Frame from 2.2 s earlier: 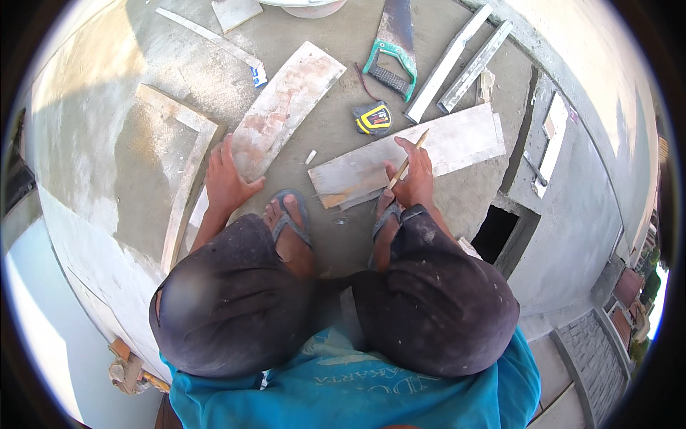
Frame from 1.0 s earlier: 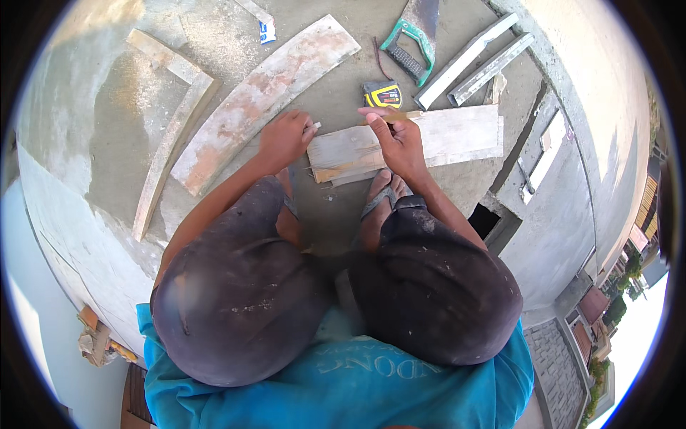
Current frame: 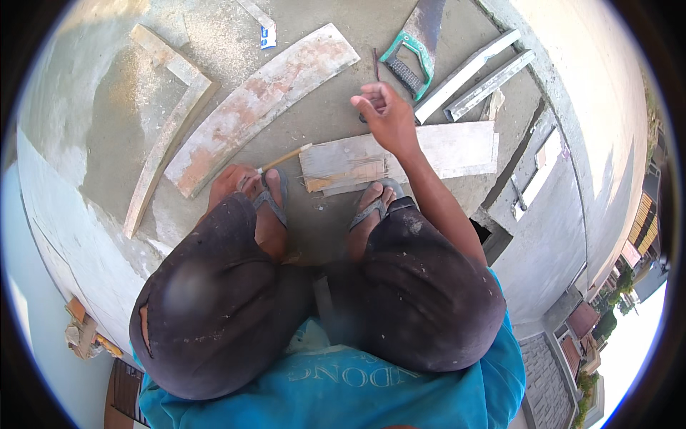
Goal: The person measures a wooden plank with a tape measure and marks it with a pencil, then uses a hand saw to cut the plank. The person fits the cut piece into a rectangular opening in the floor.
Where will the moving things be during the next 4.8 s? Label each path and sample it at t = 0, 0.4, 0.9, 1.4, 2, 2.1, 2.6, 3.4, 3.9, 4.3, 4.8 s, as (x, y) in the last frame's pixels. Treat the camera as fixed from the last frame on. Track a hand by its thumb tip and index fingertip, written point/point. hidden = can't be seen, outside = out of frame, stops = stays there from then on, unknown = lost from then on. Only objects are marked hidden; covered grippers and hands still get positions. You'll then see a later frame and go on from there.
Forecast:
weathered wooden plank with reddish stains: (255, 103) (255, 103) (247, 107) (177, 93) (180, 86) (180, 85) (187, 87) stops
hand saw with green handle: (416, 45) (422, 34) (482, 36) outside (201, 75) (197, 77) (202, 83) (205, 91) (208, 96) (215, 101) (207, 94)
wooden pencil: (285, 158) (240, 182) (237, 176) stops
small white cap: (260, 171) (222, 194) (219, 194) stops
left hand: (258, 178)/(256, 173) (225, 209)/(220, 204) (271, 129)/(254, 88) (197, 117)/(178, 77) (201, 107)/(185, 69) (203, 97)/(184, 65) (190, 58)/(182, 58) stops
right hand: (356, 105)/(364, 97) (402, 74)/(409, 56) (486, 58)/(494, 55) unknown

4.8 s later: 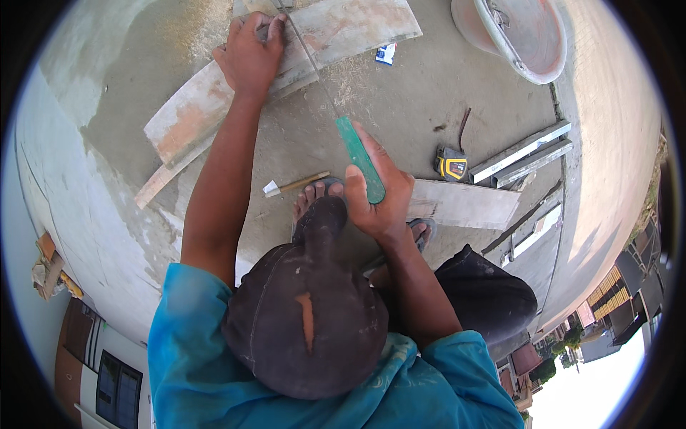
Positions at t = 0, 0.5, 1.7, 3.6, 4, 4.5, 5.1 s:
hand saw with green handle: (331, 104) (347, 131) (360, 169) (344, 124) (357, 149) (365, 153) (344, 122)
right hand: (355, 177)/(363, 134) (366, 197)/(373, 156) (376, 222)/(383, 181) (362, 176)/(367, 140) (373, 202)/(379, 159) (379, 207)/(385, 164) (365, 186)/(369, 147)

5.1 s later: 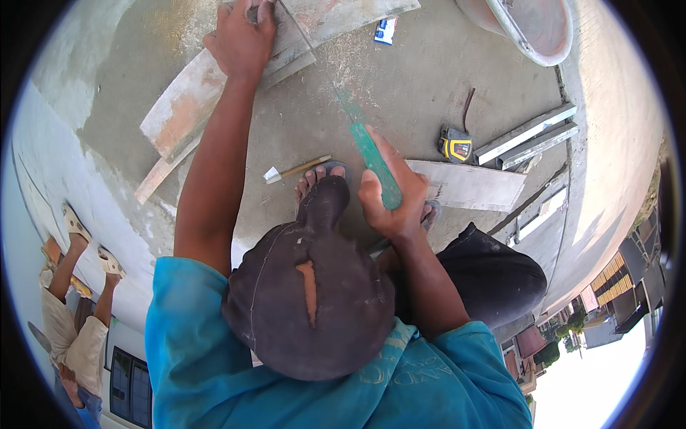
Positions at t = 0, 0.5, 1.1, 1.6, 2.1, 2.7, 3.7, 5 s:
hand saw with green handle: (344, 106) (376, 166) (328, 71) (368, 154) (379, 162) (346, 107) (369, 138) (371, 141)
left hand: (268, 4)/(259, 6) (273, 1)/(263, 5) (269, 1)/(259, 9) (268, 1)/(257, 8) outside/(263, 5) (266, 2)/(257, 5) outside/(260, 4) (284, 8)/(274, 10)
right hand: (367, 171)/(370, 131) (387, 217)/(395, 173) (357, 150)/(360, 107) (383, 208)/(389, 163) (392, 218)/(399, 176) (374, 186)/(379, 141) (393, 211)/(397, 169) (382, 199)/(389, 167)

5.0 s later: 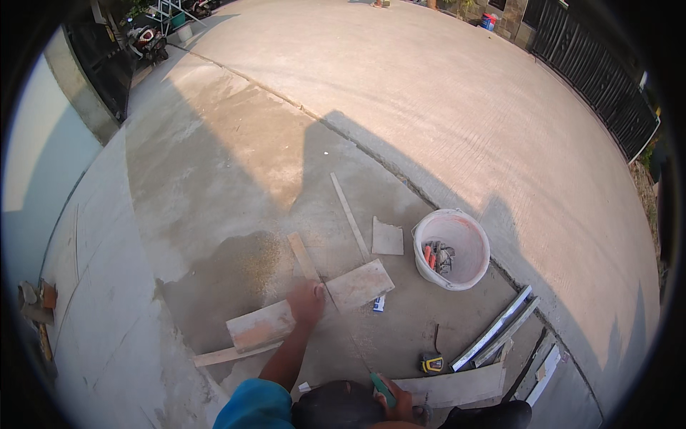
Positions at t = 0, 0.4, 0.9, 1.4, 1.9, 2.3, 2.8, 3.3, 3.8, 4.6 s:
weathered wooden plank with reddish stains: (308, 306) (307, 308) (308, 308) (278, 315) (280, 303) (353, 299) (534, 399) outside outside outside
hand saw with green handle: (368, 365) (364, 355) (352, 332) (359, 322) (358, 324) (358, 324) hidden hidden hidden hidden
left hand: (320, 287)/(314, 287) (320, 287)/(315, 286) (319, 286)/(314, 284) (309, 285)/(298, 276) (274, 317)/(271, 305) (353, 299)/(355, 284) (537, 405)/(542, 394) (489, 413)/(491, 406) (475, 413)/(478, 407) (471, 416)/(480, 410)
right hand: (375, 394)/(379, 377) (380, 391)/(383, 376) (368, 369)/(370, 355) (364, 370)/(370, 351) (409, 370)/(409, 357) (536, 386)/(543, 376) (524, 400)/(528, 399) outside (497, 425)/outside (496, 425)/outside

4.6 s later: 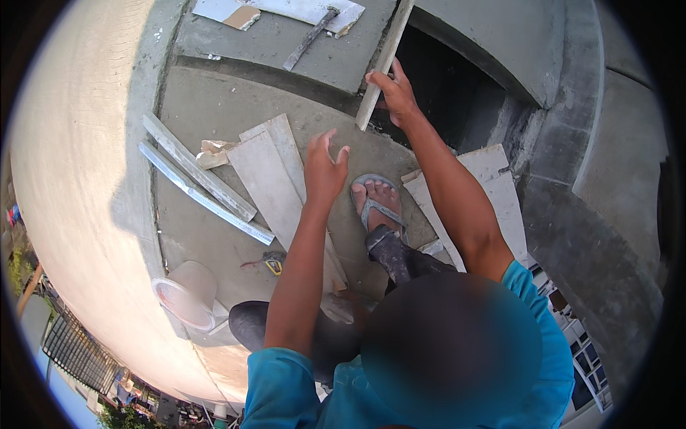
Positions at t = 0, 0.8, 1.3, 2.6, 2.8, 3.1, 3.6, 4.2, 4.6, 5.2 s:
weathered wooden plank with reddish stains: (386, 56) (384, 56) (370, 55) (368, 55) (368, 56) (366, 52) (330, 127) (260, 192) (219, 306) (309, 346)
left hand: (346, 150)/(334, 131) (358, 131)/(351, 111) (349, 130)/(341, 127) (346, 130)/(339, 126) (347, 130)/(340, 127) (344, 131)/(336, 130) (299, 219)/(298, 211) (254, 245)/(197, 224) (249, 304)/(198, 301) (319, 333)/(293, 346)
right hand: (366, 78)/(385, 57) (361, 81)/(381, 57) (353, 80)/(378, 55) (348, 81)/(374, 56) (348, 79)/(374, 55) (354, 66)/(377, 51) (392, 59)/(394, 59) (292, 121)/(290, 117) (215, 272)/(210, 256) (315, 276)/(305, 286)

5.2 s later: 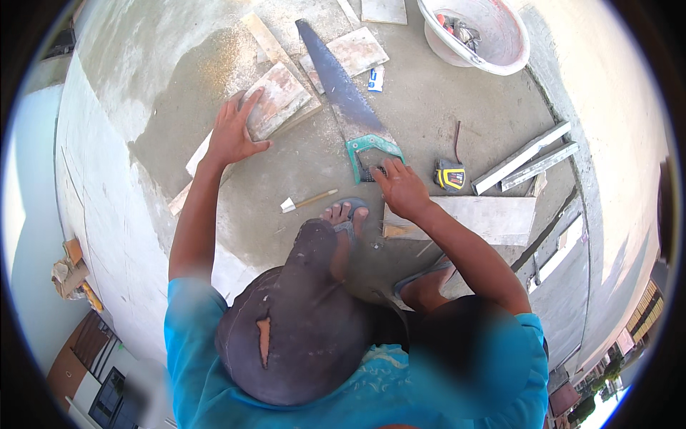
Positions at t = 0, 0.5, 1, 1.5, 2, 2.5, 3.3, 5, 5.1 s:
weathered wooden plank with reddish stains: (247, 118) (263, 125) (264, 126) (262, 127) (263, 129) (265, 128) (263, 132) stops
hand saw with green handle: (354, 113) (372, 119) (345, 123) (331, 128) (344, 145) (354, 147) (348, 142) (340, 129) (341, 135)
left hand: (267, 144)/(263, 90) (291, 132)/(281, 86) (301, 79)/(288, 79) (305, 78)/(292, 85) (304, 80)/(288, 90) (305, 81)/(287, 92) (302, 84)/(285, 95) stops
right hand: (386, 190)/(376, 169) (385, 178)/(397, 148) (369, 178)/(375, 145) (351, 181)/(358, 147) (365, 205)/(369, 174) (370, 201)/(372, 171) (366, 205)/(369, 172) (357, 196)/(361, 167) (355, 192)/(359, 163)

